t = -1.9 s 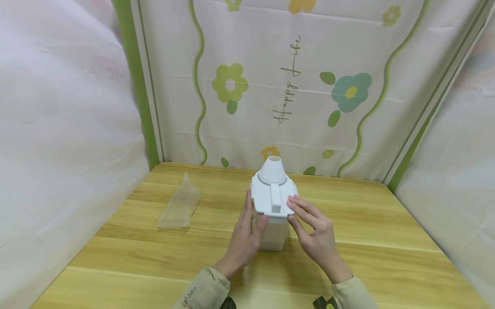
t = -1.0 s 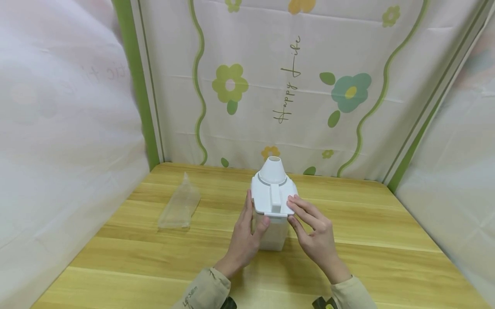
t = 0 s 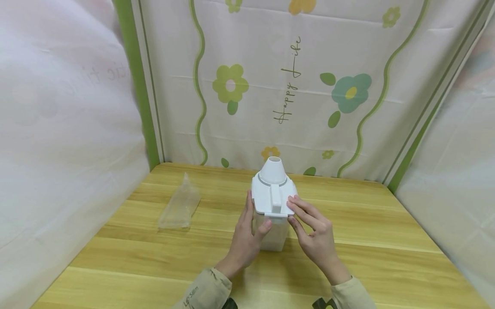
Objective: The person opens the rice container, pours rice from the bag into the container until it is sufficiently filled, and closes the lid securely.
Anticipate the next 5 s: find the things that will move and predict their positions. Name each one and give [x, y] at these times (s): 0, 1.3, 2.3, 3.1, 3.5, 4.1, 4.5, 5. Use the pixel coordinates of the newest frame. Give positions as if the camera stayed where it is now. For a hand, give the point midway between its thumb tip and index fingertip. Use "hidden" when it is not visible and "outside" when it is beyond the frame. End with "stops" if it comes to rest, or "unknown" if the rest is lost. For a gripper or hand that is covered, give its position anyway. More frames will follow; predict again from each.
left hand: [259, 207] [261, 207] [264, 206] [266, 208] [266, 208] [267, 206] [268, 202] [275, 202]
right hand: [289, 214] [289, 215] [288, 216] [288, 215] [288, 215] [288, 216] [289, 215] [301, 202]

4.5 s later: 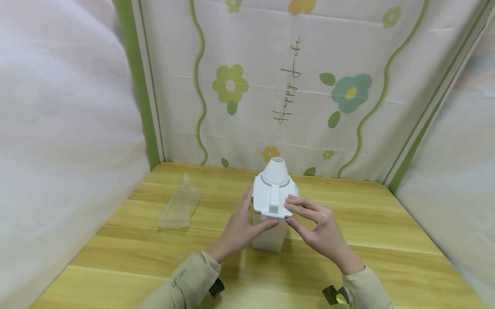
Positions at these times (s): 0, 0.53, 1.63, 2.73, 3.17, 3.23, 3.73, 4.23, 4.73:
right hand: [287, 215] [299, 203] [296, 200] stops

